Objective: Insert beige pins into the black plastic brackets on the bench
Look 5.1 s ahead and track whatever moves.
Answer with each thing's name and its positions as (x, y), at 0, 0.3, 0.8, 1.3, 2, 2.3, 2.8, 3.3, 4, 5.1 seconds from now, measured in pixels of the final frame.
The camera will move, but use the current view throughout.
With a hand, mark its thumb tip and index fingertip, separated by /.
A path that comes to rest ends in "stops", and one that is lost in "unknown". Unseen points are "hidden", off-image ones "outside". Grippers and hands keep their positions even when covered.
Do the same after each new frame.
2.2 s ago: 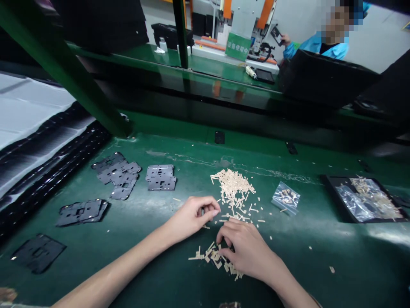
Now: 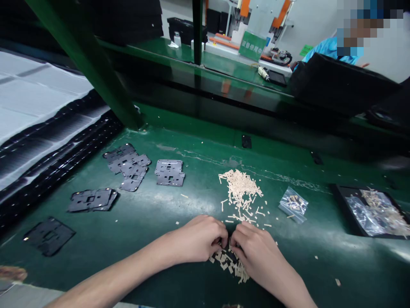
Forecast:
black plastic bracket: (170, 179) (170, 179) (170, 179) (170, 179) (170, 179) (170, 179) (170, 179) (170, 179) (170, 179) (190, 182)
small beige-backed pin strip: hidden hidden (233, 238) (233, 231) (234, 220) (231, 221) (231, 216) (231, 220) (232, 226) (240, 219)
left hand: (216, 245)/(225, 252) (219, 251)/(220, 258) (225, 236)/(226, 232) (226, 235)/(226, 241) (230, 221)/(234, 229) (228, 224)/(234, 232) (228, 215)/(231, 222) (228, 222)/(230, 230) (233, 221)/(226, 229) (194, 186)/(193, 185)
right hand: (237, 242)/(237, 250) (238, 238)/(237, 246) (239, 239)/(237, 240) (239, 242)/(237, 250) (241, 223)/(236, 225) (239, 226)/(232, 226) (241, 224)/(233, 219) (236, 227)/(231, 225) (243, 229)/(237, 229) (245, 222)/(245, 227)

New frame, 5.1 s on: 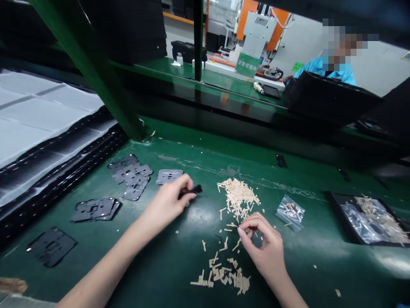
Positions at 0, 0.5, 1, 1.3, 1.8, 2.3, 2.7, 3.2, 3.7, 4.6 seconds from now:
black plastic bracket: (190, 191) (225, 223) (228, 235) (229, 236) (228, 237) (228, 237) (229, 240) (229, 241) (231, 248) (227, 233)
left hand: (194, 194)/(193, 194) (232, 227)/(228, 225) (234, 242)/(229, 237) (233, 244)/(229, 239) (234, 245)/(229, 240) (233, 243)/(230, 239) (238, 246)/(230, 237) (238, 249)/(230, 240) (238, 260)/(233, 246) (233, 246)/(237, 221)
right hand: (242, 229)/(242, 234) (242, 227)/(242, 231) (241, 227)/(241, 231) (240, 228)/(240, 232) (238, 228)/(239, 231) (238, 228)/(239, 231) (242, 225)/(240, 228) (239, 230)/(241, 231) (239, 244)/(241, 243) (239, 234)/(240, 233)

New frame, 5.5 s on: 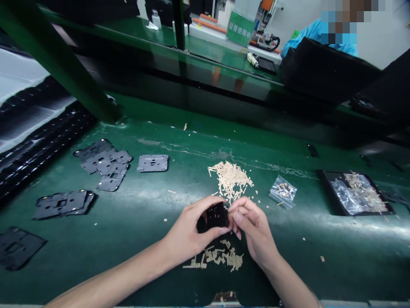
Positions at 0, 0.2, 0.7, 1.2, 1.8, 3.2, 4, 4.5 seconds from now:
black plastic bracket: (213, 218) (212, 218) (214, 192) (228, 121) (241, 124) stops
small beige-backed pin strip: hidden hidden (221, 216) (214, 223) (225, 212) stops
left hand: (227, 227)/(228, 204) (226, 224)/(227, 203) (212, 191)/(218, 186) (220, 115)/(218, 124) (224, 213)/(224, 217) (218, 213)/(223, 219) (219, 209)/(222, 218) (222, 207)/(219, 216)
right hand: (231, 216)/(230, 212) (223, 227)/(229, 222) (225, 218)/(224, 223) (225, 232)/(221, 232) (226, 210)/(228, 213) (228, 215)/(223, 214) (228, 216)/(222, 212) (244, 203)/(236, 201)

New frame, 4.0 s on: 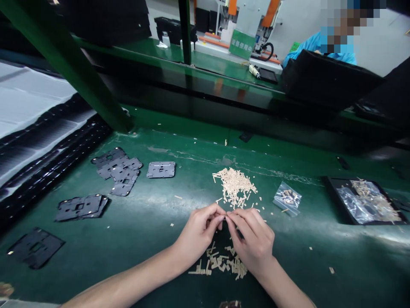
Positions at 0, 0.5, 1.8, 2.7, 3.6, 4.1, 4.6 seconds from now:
black plastic bracket: (161, 169) (161, 169) (161, 169) (165, 169) (218, 211) (228, 223) (228, 224)
small beige-backed pin strip: (225, 216) (228, 216) (227, 216) (230, 219) (231, 219) (237, 215) (237, 214)
left hand: (223, 215)/(226, 224) (226, 213)/(223, 221) (227, 211)/(221, 220) (160, 173)/(167, 166) (226, 200)/(223, 205) (232, 220)/(225, 219) (231, 222)/(225, 222)
right hand: (232, 222)/(226, 218) (247, 209)/(239, 206) (241, 214)/(233, 212) (238, 223)/(235, 227) (234, 219)/(237, 221) (241, 216)/(241, 219) (239, 216)/(240, 220)

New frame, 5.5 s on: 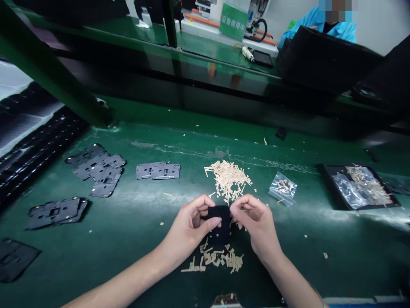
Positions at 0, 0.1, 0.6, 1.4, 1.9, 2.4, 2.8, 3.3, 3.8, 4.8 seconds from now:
black plastic bracket: (219, 225) (220, 228) (220, 246) (210, 222) (214, 201) (212, 116) stops
small beige-backed pin strip: hidden hidden hidden hidden hidden (211, 222) (211, 219) (221, 210) (220, 211) (223, 212)
left hand: (223, 219)/(217, 217) (224, 219)/(217, 216) (227, 233)/(221, 225) (221, 223)/(230, 202) (210, 199)/(218, 193) (201, 128)/(201, 127) (209, 185)/(210, 186) (219, 206)/(217, 218) (215, 216)/(224, 222) (220, 214)/(220, 223)
right hand: (232, 206)/(232, 209) (238, 199)/(234, 204) (231, 229)/(234, 224) (227, 227)/(231, 225) (231, 204)/(228, 210) (216, 226)/(213, 223) (217, 220)/(217, 225) (227, 214)/(222, 211) (227, 215)/(220, 217) (234, 209)/(228, 209)

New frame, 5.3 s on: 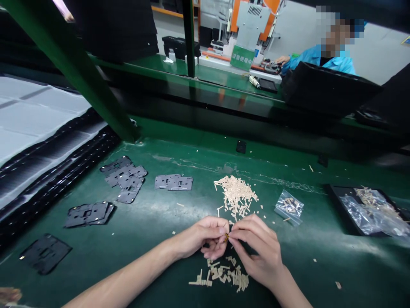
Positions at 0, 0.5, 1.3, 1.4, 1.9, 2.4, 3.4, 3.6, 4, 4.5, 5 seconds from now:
black plastic bracket: (180, 183) (180, 183) (218, 220) (215, 217) (229, 237) (228, 237) (227, 237) (229, 238) (228, 246) (223, 229) (221, 229)
small beige-backed pin strip: (227, 236) (232, 234) (231, 235) (233, 228) (238, 221) (236, 221) (236, 220) (238, 220) hidden hidden hidden
left hand: (230, 228)/(222, 241) (184, 189)/(186, 179) (228, 219)/(225, 223) (223, 212)/(222, 213) (236, 238)/(229, 234) (233, 238)/(229, 235) (234, 237)/(229, 234) (235, 238)/(231, 233) (235, 247)/(234, 236) (233, 239)/(234, 212) (224, 231)/(237, 215)
right hand: (236, 238)/(229, 239) (239, 237)/(234, 241) (235, 237)/(235, 242) (237, 231)/(237, 236) (241, 224)/(241, 228) (240, 226)/(239, 230) (237, 223)/(239, 228) (241, 219)/(240, 221) (239, 237)/(245, 234) (232, 235)/(237, 236) (232, 238)/(236, 238)

